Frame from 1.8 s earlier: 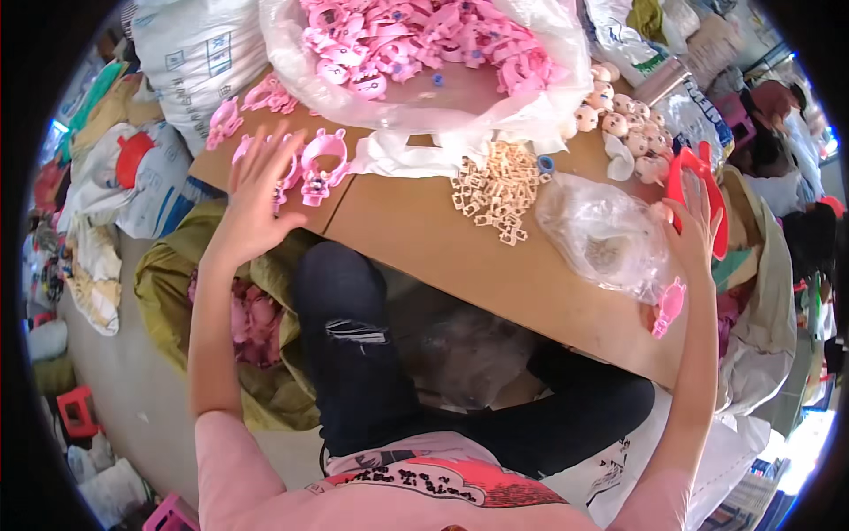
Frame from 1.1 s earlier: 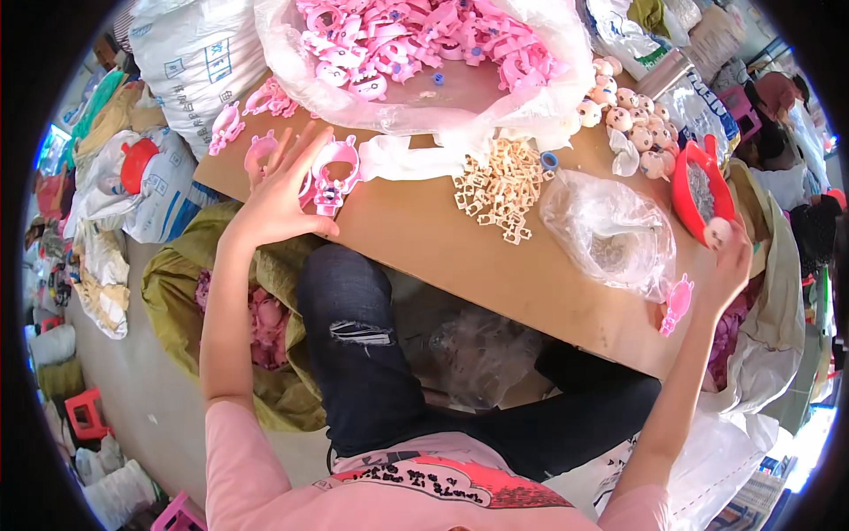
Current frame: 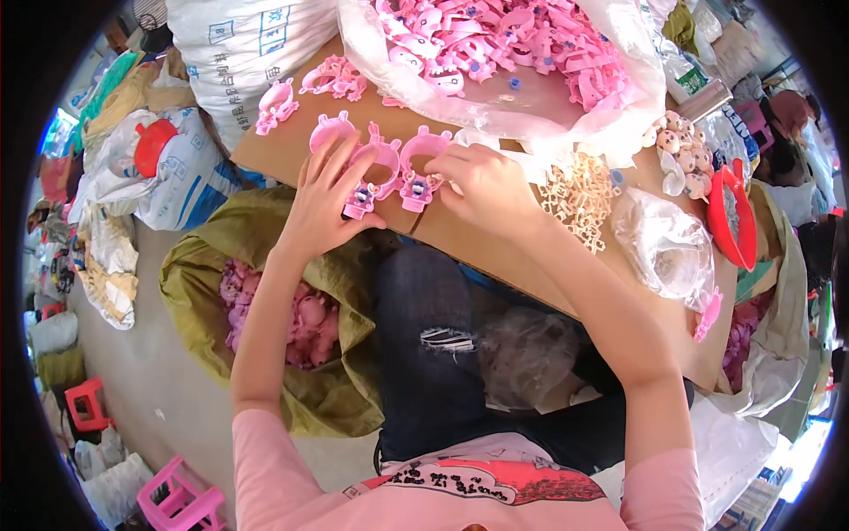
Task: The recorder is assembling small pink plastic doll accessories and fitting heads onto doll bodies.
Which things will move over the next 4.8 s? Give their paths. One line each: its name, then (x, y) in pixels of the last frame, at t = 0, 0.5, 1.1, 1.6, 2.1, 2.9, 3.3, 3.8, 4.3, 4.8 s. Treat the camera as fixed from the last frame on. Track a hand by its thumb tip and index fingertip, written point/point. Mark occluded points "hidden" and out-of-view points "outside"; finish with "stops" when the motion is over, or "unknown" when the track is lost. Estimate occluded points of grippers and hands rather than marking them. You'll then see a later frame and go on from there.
round doll head with faces: (568, 248) (538, 251) (582, 276) hidden hidden (650, 270) (644, 248) hidden hidden hidden
pink doll front shell: (422, 169) (495, 229) (553, 257) stops
pink doll front shell: (371, 177) (395, 199) (497, 221) (504, 220) stops
pink doll front shell: (330, 141) (357, 157) (455, 174) (463, 192) stops
large plastic bag of pink parts: (501, 60) (501, 60) (501, 60) (501, 60) (501, 60) (501, 60) (501, 60) (508, 38) (486, 14) (510, 40)
white tissue sheet: (511, 157) (511, 157) (511, 157) (511, 157) (584, 193) (558, 120) (544, 167) (553, 169) (542, 150) (550, 151)
left hand: (382, 224)/(373, 152) (417, 245)/(398, 200) (486, 269)/(499, 195) (520, 173)/(560, 166) (554, 145)/(557, 139) (501, 82)/(499, 78) (484, 145)/(493, 145) (505, 149)/(499, 144) (514, 169)/(506, 167) (511, 156)/(518, 138)
right hand: (445, 185)/(434, 169) (521, 247)/(519, 243) (569, 274)/(562, 260) (562, 292)/(558, 274) (550, 286)/(551, 275) (631, 264)/(634, 243) (622, 241)/(622, 215) (608, 166)/(605, 138) (572, 72)/(573, 70) (620, 148)/(635, 110)

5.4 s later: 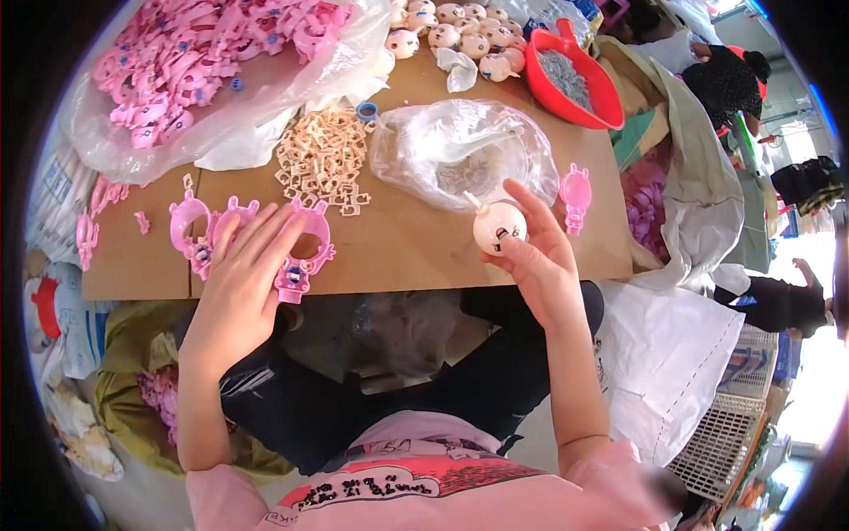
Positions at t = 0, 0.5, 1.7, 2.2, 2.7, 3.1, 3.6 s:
round doll head with faces: (499, 227) (591, 173) (492, 172) (518, 187) (516, 207) (533, 213) (558, 208)
pink doll front shell: (305, 250) (340, 244) (344, 241) (337, 240) (335, 239) (333, 241) (339, 252)
left hand: (258, 286)/(300, 215) (326, 306)/(331, 209) (338, 305)/(314, 202) (347, 302)/(297, 187) (343, 301)/(287, 184) (345, 299)/(284, 184) (353, 320)/(291, 183)
right hand: (502, 242)/(510, 187) (596, 191)/(605, 151) (494, 189)/(494, 157) (531, 214)/(523, 168) (527, 228)/(520, 192) (537, 239)/(541, 197) (558, 225)/(578, 183)

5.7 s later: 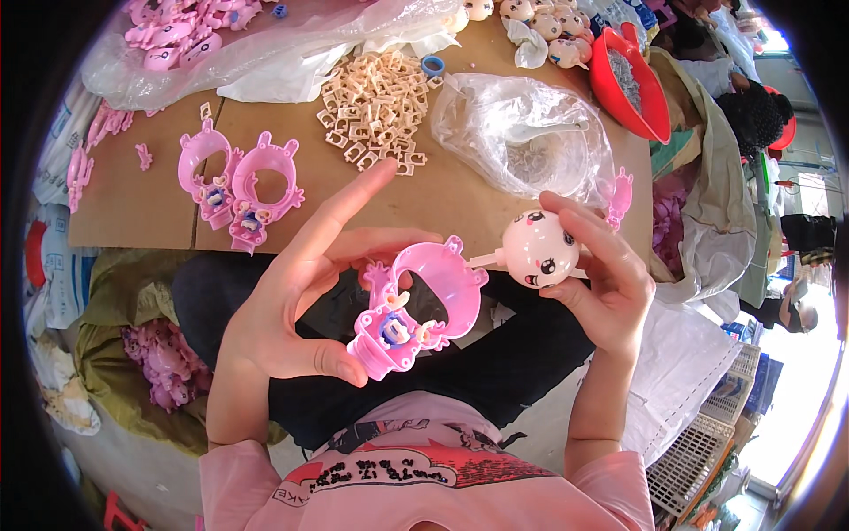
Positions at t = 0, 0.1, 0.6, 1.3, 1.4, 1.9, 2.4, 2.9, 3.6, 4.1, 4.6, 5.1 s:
round doll head with faces: (540, 248) (541, 245) (507, 289) (477, 321) (482, 320) (480, 316) (503, 252) (473, 251) (463, 247) (461, 250) (467, 249) (459, 254)
pink doll front shell: hidden (418, 305) (410, 253) (400, 257) (400, 256) (398, 246) (403, 272) (397, 279) stops
right hand: (535, 288)/(558, 208) (534, 288)/(553, 210) (490, 340)/(532, 251) (485, 331)/(485, 320) (488, 333)/(489, 322) (485, 327)/(492, 308) (517, 288)/(524, 204) (494, 281)/(489, 208) (477, 288)/(475, 204) (482, 278)/(474, 206) (485, 252)/(476, 207) (477, 255)/(465, 209)

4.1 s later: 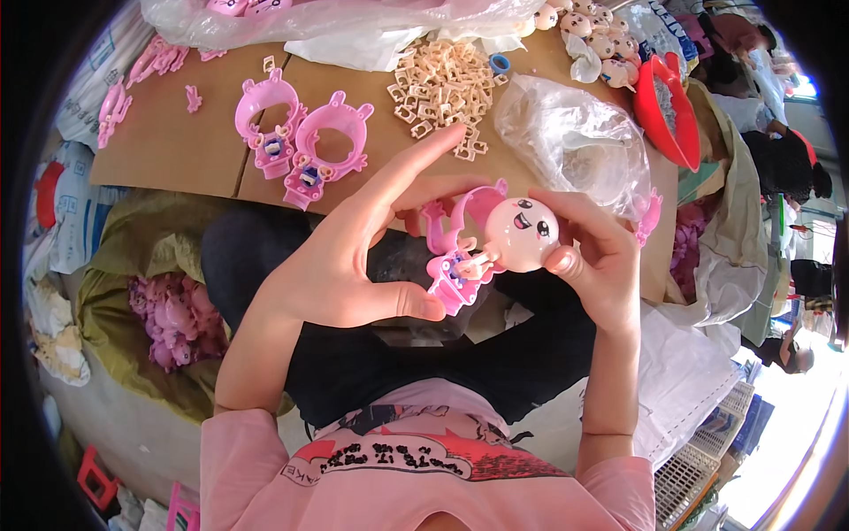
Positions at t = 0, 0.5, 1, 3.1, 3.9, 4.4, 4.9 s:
round doll head with faces: (521, 235) (525, 236) (519, 239) (518, 235) (517, 235) (511, 242) (503, 236)
pink doll front shell: (463, 250) (463, 252) (461, 251) (465, 256) (466, 261) (463, 270) (457, 263)
left hand: (453, 333)/(444, 130) (452, 337)/(453, 129) (456, 333)/(455, 129) (455, 337)/(456, 131) (453, 344)/(460, 129) (447, 354)/(464, 131) (444, 346)/(459, 121)
right hand: (542, 262)/(535, 198) (545, 239)/(535, 200) (540, 240)/(526, 199) (535, 273)/(535, 194) (543, 273)/(533, 191) (539, 285)/(528, 193) (525, 282)/(526, 186)

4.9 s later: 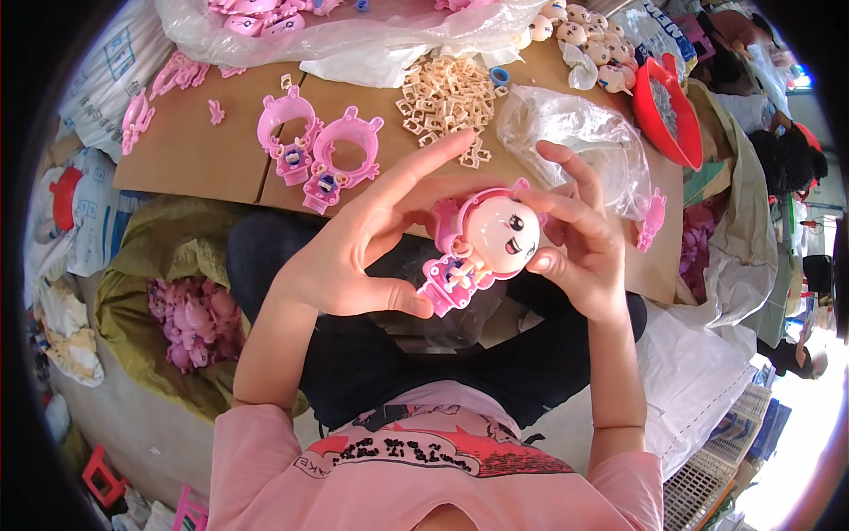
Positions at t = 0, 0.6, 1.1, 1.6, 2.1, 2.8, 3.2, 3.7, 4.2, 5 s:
round doll head with faces: (503, 235) (508, 248) (541, 260) (586, 263) (565, 238) (559, 208) (573, 252) (546, 214) (550, 173) (542, 176)
pink doll front shell: (459, 258) (491, 273) (526, 295) (584, 308) (565, 268) (561, 233) (570, 276) (546, 242) (553, 200) (553, 203)
pink doll back shell: (651, 219) (651, 219) (651, 219) (651, 219) (651, 219) (627, 223) (611, 223) (579, 197) (599, 179) (557, 172)
left hand: (446, 332)/(459, 133) (460, 339)/(425, 159) (517, 370)/(474, 184) (578, 319)/(595, 227) (547, 287)/(563, 186) (549, 252)/(555, 165) (547, 296)/(581, 205) (511, 257)/(535, 166) (542, 215)/(535, 147) (552, 200)/(541, 141)
right hand: (524, 277)/(523, 189) (554, 276)/(545, 204) (563, 254)/(548, 238) (628, 268)/(611, 257) (600, 237)/(587, 217) (642, 221)/(640, 222) (634, 212)/(634, 211) (636, 228)/(592, 213) (604, 253)/(618, 206) (548, 260)/(593, 191)

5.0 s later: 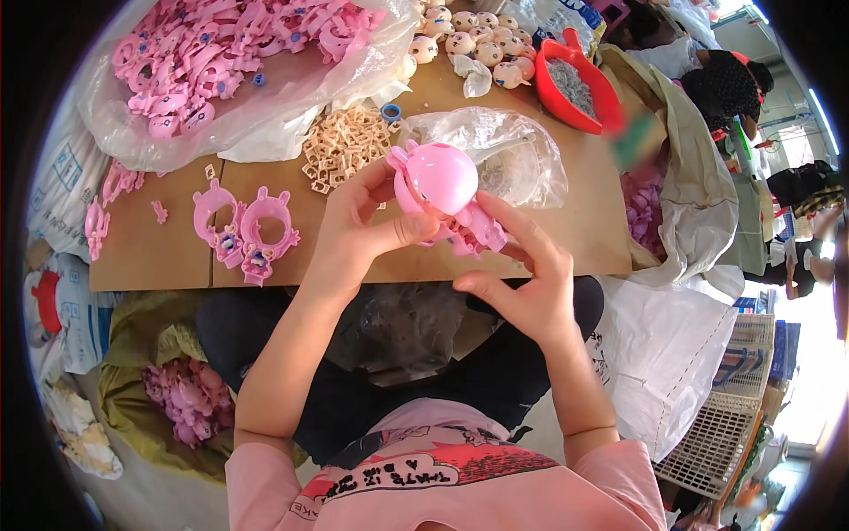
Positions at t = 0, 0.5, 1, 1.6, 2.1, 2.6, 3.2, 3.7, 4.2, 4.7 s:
pink doll front shell: (444, 223) (436, 240) (439, 238) (453, 258) (452, 254) (441, 263) (460, 258) (466, 271) (464, 258) (468, 271)
pink doll back shell: (448, 190) (449, 208) (453, 210) (471, 233) (472, 226) (455, 231) (471, 227) (472, 238) (476, 228) (480, 240)
left hand: (435, 223)/(424, 166) (434, 239)/(431, 182) (444, 238)/(447, 201) (445, 257)/(438, 191) (447, 253)/(422, 159) (433, 228)/(419, 187) (433, 260)/(440, 162) (443, 266)/(473, 205) (428, 275)/(460, 194) (437, 280)/(462, 200)
right hand: (457, 276)/(481, 199) (456, 267)/(474, 225) (467, 266)/(477, 229) (487, 282)/(494, 244) (491, 277)/(500, 240) (486, 274)/(484, 242) (497, 268)/(496, 229) (493, 271)/(495, 232) (491, 284)/(504, 226) (499, 293)/(510, 235)

